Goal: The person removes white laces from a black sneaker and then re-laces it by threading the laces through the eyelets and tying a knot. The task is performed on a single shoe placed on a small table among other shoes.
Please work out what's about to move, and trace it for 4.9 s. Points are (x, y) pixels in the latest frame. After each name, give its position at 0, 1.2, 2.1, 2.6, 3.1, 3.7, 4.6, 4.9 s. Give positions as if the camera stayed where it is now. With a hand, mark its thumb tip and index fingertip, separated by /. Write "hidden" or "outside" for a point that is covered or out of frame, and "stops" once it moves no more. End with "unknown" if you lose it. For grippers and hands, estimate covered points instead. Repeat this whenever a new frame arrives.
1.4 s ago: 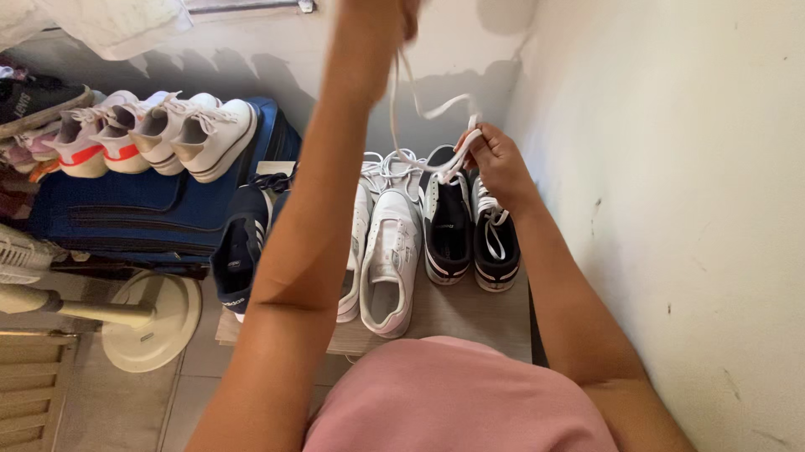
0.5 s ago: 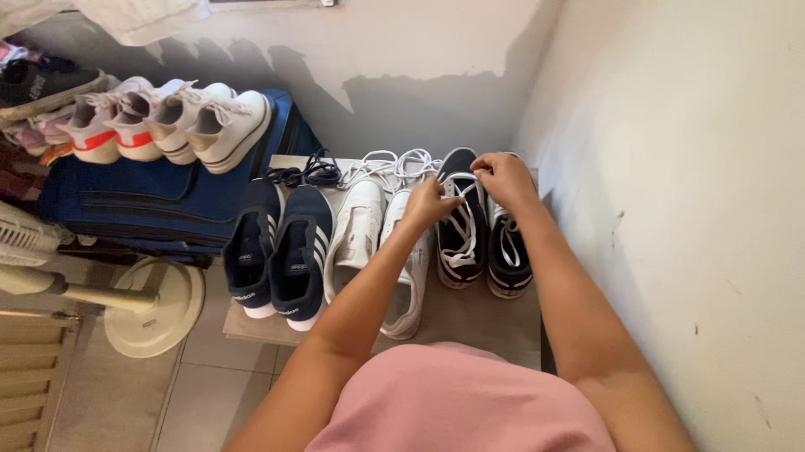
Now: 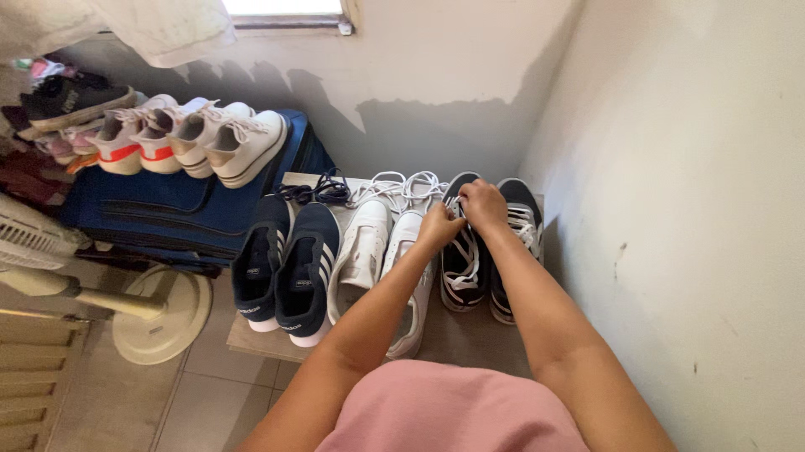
white shoelace: (464, 241) (447, 134) (473, 228) (471, 232) (475, 201) (410, 154) (452, 184) (457, 151)
left hand: (464, 220)/(448, 220) outside/(303, 29) (462, 223)/(443, 209) (460, 219)/(450, 206) (449, 157)/(448, 167) (146, 6)/(171, 30) outside/(352, 16) outside/(453, 14)
right hand: (462, 196)/(462, 193) (482, 180)/(478, 198) (500, 229)/(501, 228) (490, 249)/(488, 246) (481, 204)/(489, 174) (470, 211)/(469, 221) (498, 141)/(489, 141) (485, 203)/(471, 172)

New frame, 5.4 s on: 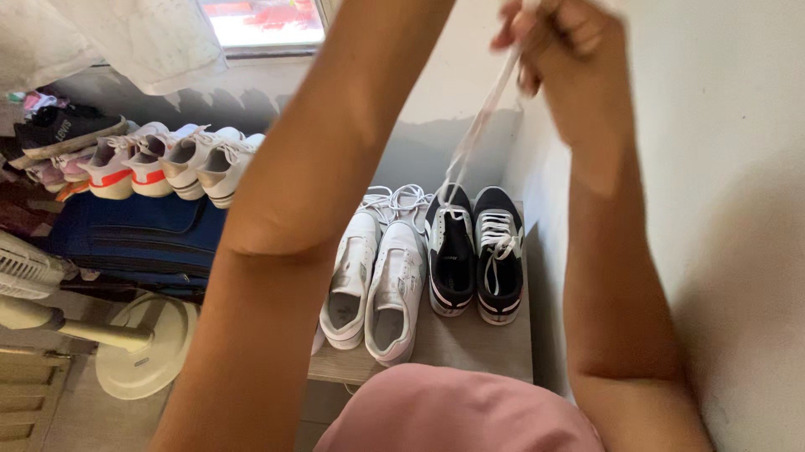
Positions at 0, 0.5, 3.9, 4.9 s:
white shoelace: (481, 119) (503, 138) (463, 140) (446, 238)
right hand: (522, 21)/(511, 32) outside (467, 57)/(469, 66) (451, 215)/(447, 210)

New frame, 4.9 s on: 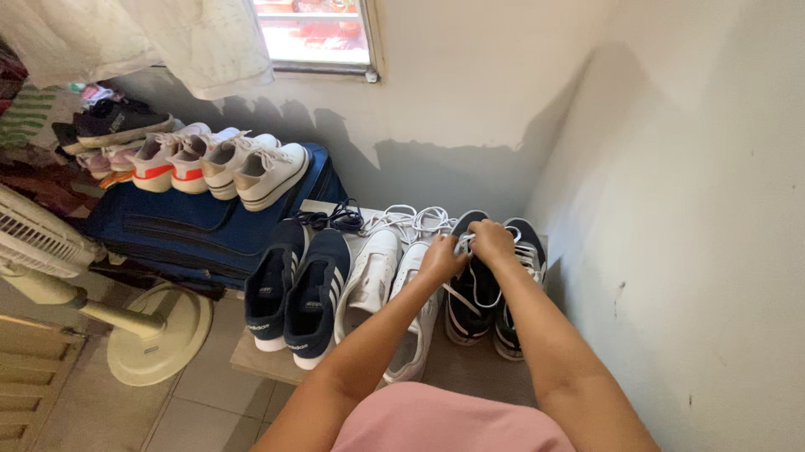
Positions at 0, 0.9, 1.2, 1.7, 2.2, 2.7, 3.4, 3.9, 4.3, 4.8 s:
white shoelace: (468, 261) (477, 243) (485, 246) (571, 197) (501, 207) (524, 191) (470, 247) (470, 264) (473, 261) (477, 250)
left hand: (477, 251)/(460, 240) (476, 252)/(461, 235) (479, 251)/(463, 233) (488, 115)/(512, 83) unknown
right hand: (475, 239)/(471, 233) (491, 230)/(494, 223) (502, 208)/(502, 203) (696, 43)/(694, 51) (526, 125)/(521, 144) (565, 129)/(549, 149) (474, 199)/(469, 204) (501, 235)/(502, 209) (493, 261)/(490, 257) (491, 244)/(494, 238)

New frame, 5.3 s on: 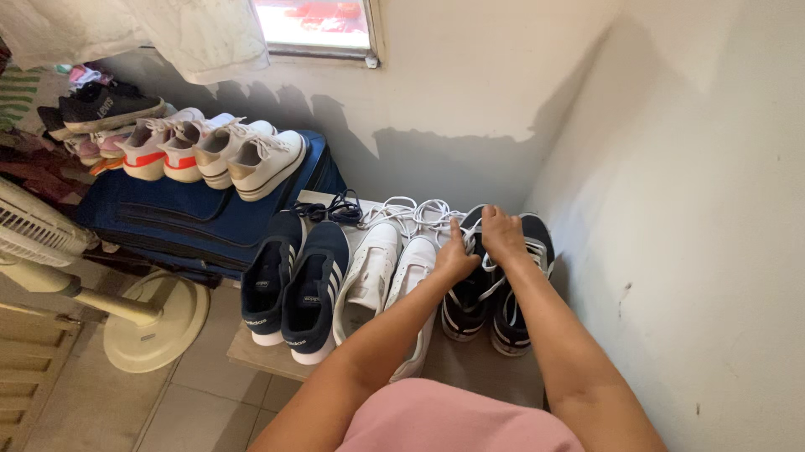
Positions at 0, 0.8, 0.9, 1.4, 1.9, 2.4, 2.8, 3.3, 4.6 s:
white shoelace: (478, 251) (474, 246) (476, 249) (464, 240) (471, 244) (480, 245) (484, 184) (523, 166) (523, 253)
left hand: (478, 256)/(445, 210) (477, 246)/(440, 206) (482, 246)/(444, 207) (478, 245)/(462, 218) (477, 259)/(443, 218) (484, 234)/(472, 222) (495, 66)/(513, 49) (523, 93)/(531, 62) (483, 353)/(480, 344)
right hand: (488, 221)/(489, 217) (490, 217)/(495, 216) (490, 221)/(495, 218) (474, 247)/(470, 236) (484, 253)/(482, 249) (500, 242)/(495, 235) (489, 224)/(466, 220) (559, 158)/(527, 167) (574, 138)/(551, 151)

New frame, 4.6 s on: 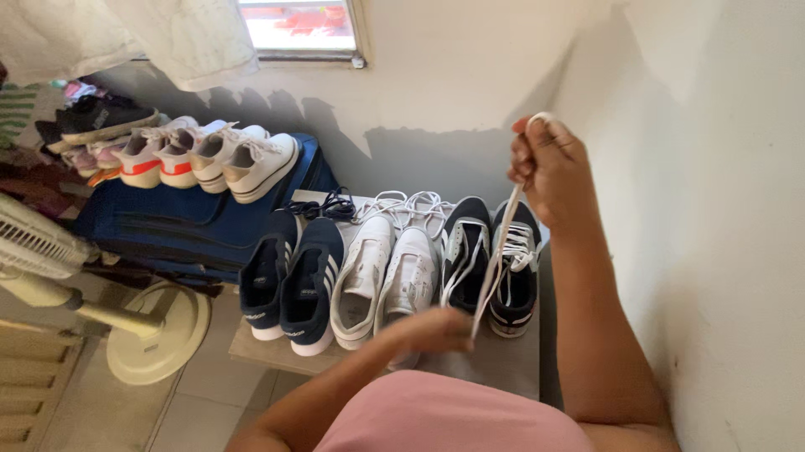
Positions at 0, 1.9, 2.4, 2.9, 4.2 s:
white shoelace: (501, 239) (452, 162) hidden hidden (464, 254)
left hand: (471, 342)/(469, 333) (400, 14)/(413, 23) unknown
right hand: (534, 120)/(515, 135) (466, 209)/(455, 223) (452, 256)/(457, 266) (461, 281)/(461, 278) (477, 235)/(476, 224)

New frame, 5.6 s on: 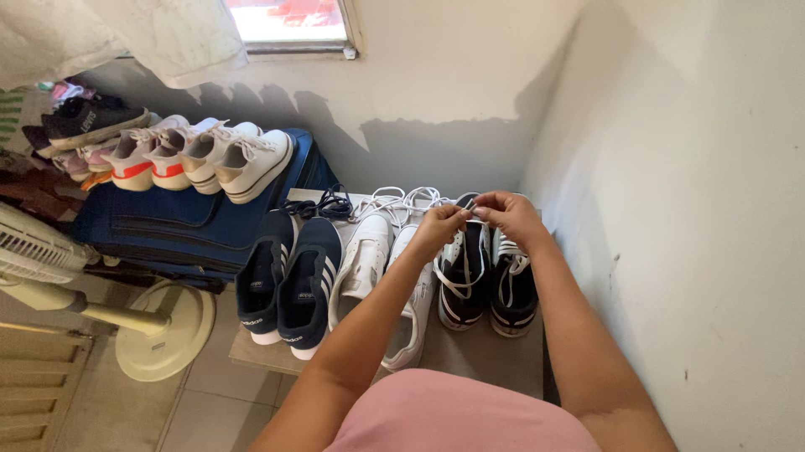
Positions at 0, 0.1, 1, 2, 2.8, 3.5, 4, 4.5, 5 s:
white shoelace: (462, 251) (461, 251) (443, 264) (448, 282) (460, 283) (468, 284) (469, 282) stops
left hand: (467, 213)/(471, 220) (465, 211)/(469, 218) (449, 198)/(457, 205) (443, 184)/(451, 190) (463, 206)/(466, 208) (474, 236)/(472, 234) (475, 236)/(474, 238) (479, 239)/(479, 237) (468, 252)/(454, 214)
right hand: (476, 212)/(474, 206) (474, 211)/(471, 208) (445, 249)/(439, 241) (471, 268)/(469, 260) (493, 230)/(492, 225) (490, 234)/(492, 224) (495, 241)/(486, 230) (490, 238)/(485, 230) (495, 214)/(497, 213)

